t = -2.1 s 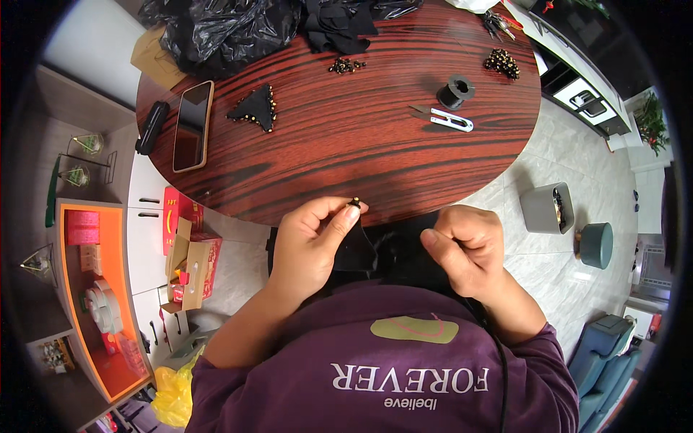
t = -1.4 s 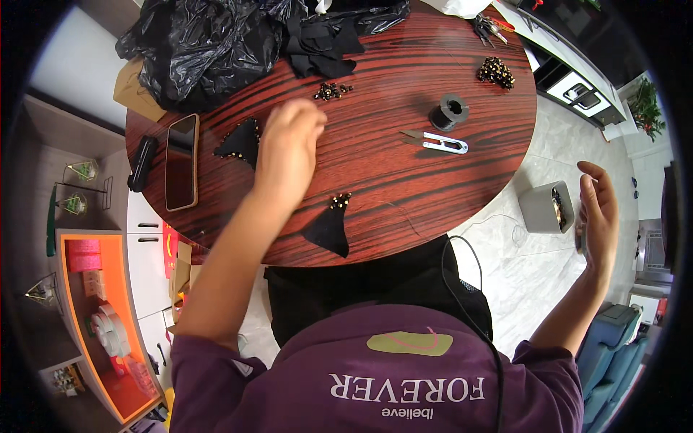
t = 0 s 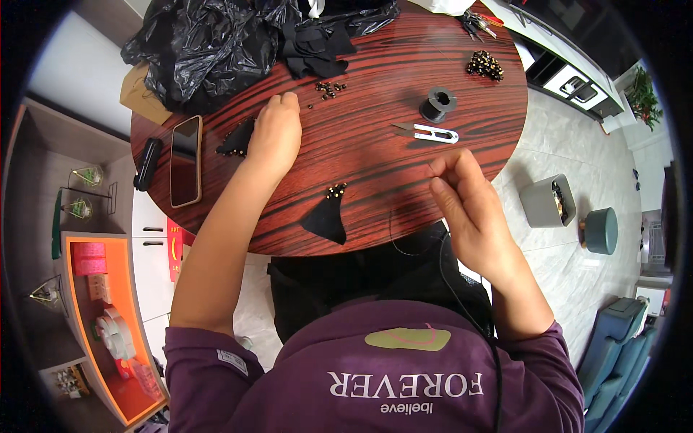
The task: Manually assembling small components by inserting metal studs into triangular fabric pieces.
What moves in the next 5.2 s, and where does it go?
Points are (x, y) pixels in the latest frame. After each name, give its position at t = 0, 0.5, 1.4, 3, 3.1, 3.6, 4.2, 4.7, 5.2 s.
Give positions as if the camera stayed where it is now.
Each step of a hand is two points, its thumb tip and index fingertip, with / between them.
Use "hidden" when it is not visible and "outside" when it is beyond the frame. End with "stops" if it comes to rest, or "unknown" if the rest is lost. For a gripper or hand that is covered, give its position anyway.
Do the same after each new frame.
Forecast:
sewing needle with black thread: hidden (383, 206) (337, 250) (339, 243) (339, 246) (342, 250) (347, 249) (356, 247) (361, 242)
small bunch of black and gold beads: hidden (273, 151) (316, 238) (322, 248) (322, 250) (324, 253) (330, 251) (339, 250) (317, 241)
left hand: (290, 112)/(291, 110) (266, 152)/(275, 142) (311, 242)/(316, 237) (331, 255)/(338, 204) (334, 257)/(339, 204) (336, 258)/(337, 204) (342, 258)/(342, 205) (339, 256)/(349, 217) (319, 232)/(339, 206)
right hand: (430, 187)/(430, 174) (395, 212)/(387, 205) (361, 267)/(341, 253) (367, 261)/(355, 249) (370, 264)/(357, 252) (372, 267)/(360, 255) (377, 263)/(365, 254) (365, 259)/(362, 246) (370, 260)/(364, 247)

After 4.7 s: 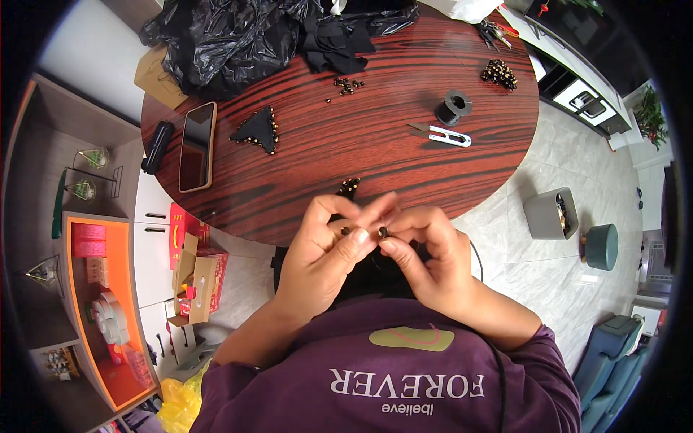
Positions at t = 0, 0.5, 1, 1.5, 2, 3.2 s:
sewing needle with black thread: (380, 229) (387, 224) (369, 234) (371, 234) (373, 232) (355, 289)
small bunch of black and gold beads: (364, 232) (343, 221) (350, 223) (357, 224) (367, 224) (350, 288)
left hand: (363, 238)/(376, 199) (345, 211)/(367, 186) (330, 236)/(345, 207) (347, 231)/(358, 213) (354, 232)/(362, 214) (361, 294)/(364, 281)
right hand: (388, 243)/(387, 229) (394, 243)/(390, 229) (385, 246)/(384, 239) (387, 251)/(383, 246) (391, 250)/(384, 243) (363, 284)/(368, 276)

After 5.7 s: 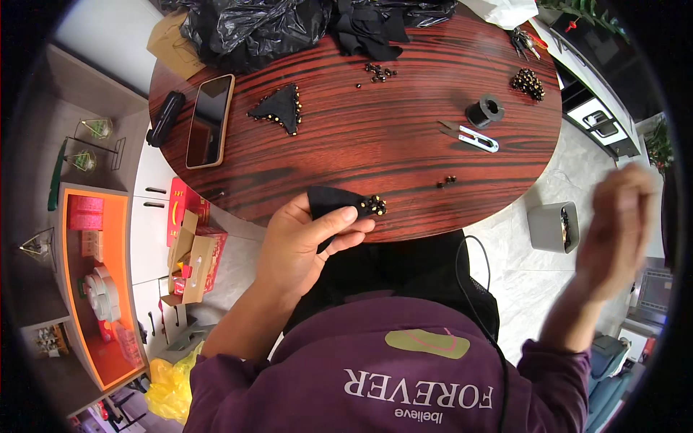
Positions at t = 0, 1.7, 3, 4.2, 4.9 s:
black triangular fabric piece with beaded tip: (337, 205) (356, 219) (352, 215) (358, 221) (359, 223)
left hand: (350, 209)/(353, 203) (380, 227)/(378, 218) (385, 222)/(383, 215) (393, 229)/(383, 221) (392, 230)/(387, 221)
right hand: (628, 198)/(624, 189) (438, 249)/(432, 232) (442, 248)/(435, 232) stops

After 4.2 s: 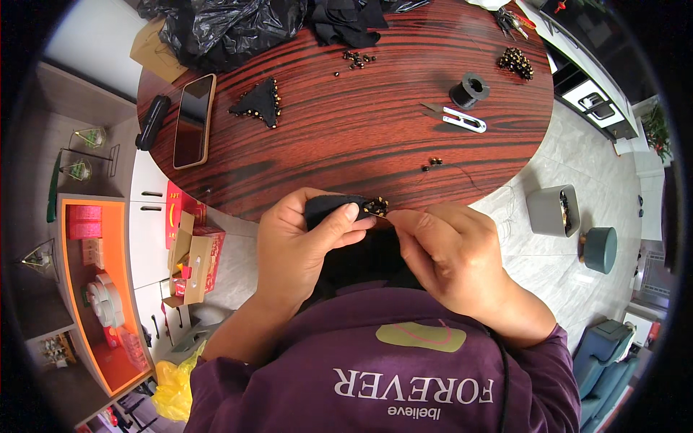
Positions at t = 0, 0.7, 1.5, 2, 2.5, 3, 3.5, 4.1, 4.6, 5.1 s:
black triangular fabric piece with beaded tip: (336, 209) (337, 211) (336, 205) (345, 206) (352, 212) (360, 215) (369, 214) (370, 219) (317, 186) (211, 148)
sewing needle with black thread: (381, 218) (383, 219) (386, 222) (385, 226) (396, 224) (398, 230) (413, 187) hidden hidden hidden
small bunch of black and gold beads: (433, 163) (433, 163) (433, 163) (433, 163) (433, 163) (433, 163) (433, 163) (433, 163) (433, 163) (405, 188)
left hand: (353, 212)/(345, 205) (353, 213)/(349, 205) (350, 209)/(360, 204) (360, 213)/(363, 207) (363, 219)/(366, 213) (370, 224)/(374, 215) (370, 215)/(369, 202) (368, 218)/(375, 207) (322, 171)/(317, 166) (207, 128)/(198, 129)
right hand: (411, 232)/(399, 216) (410, 235)/(399, 217) (406, 229)/(407, 225) (404, 232)/(405, 232) (401, 227)/(402, 227) (406, 228)/(407, 228) (411, 213)/(414, 189) (381, 267)/(374, 264) (600, 197)/(591, 193) (650, 235)/(646, 214)

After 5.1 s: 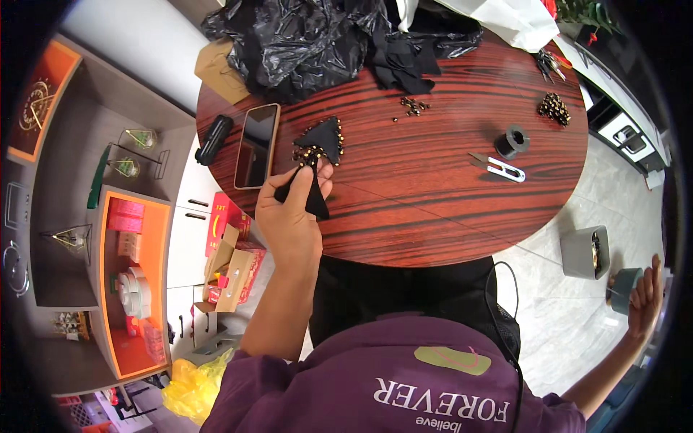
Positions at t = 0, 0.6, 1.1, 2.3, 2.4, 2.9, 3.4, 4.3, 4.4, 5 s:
black triangular fabric piece with beaded tip: (306, 189) (420, 260) (396, 245) (290, 196) (298, 195) (295, 197) (340, 216) (442, 284) (441, 283) (441, 275)
small bunch of black and gold beads: (452, 233) (418, 260) (403, 208) (325, 157) (334, 156) (331, 159) (372, 185) (442, 284) stops
left hand: (305, 173)/(295, 172) (431, 260)/(416, 251) (405, 233)/(386, 231) (290, 174)/(279, 171) (295, 174)/(284, 172) (297, 176)/(285, 173) (333, 190)/(337, 181) (454, 288)/(454, 274) stops
right hand: (655, 274)/(653, 256) (480, 274)/(470, 246) (474, 292)/(462, 287) (536, 351)/(535, 353) (536, 353)/(536, 355) (536, 373)/(537, 374) (565, 354)/(563, 359) (476, 292)/(474, 285) (474, 293)/(473, 286) (475, 268)/(469, 274)

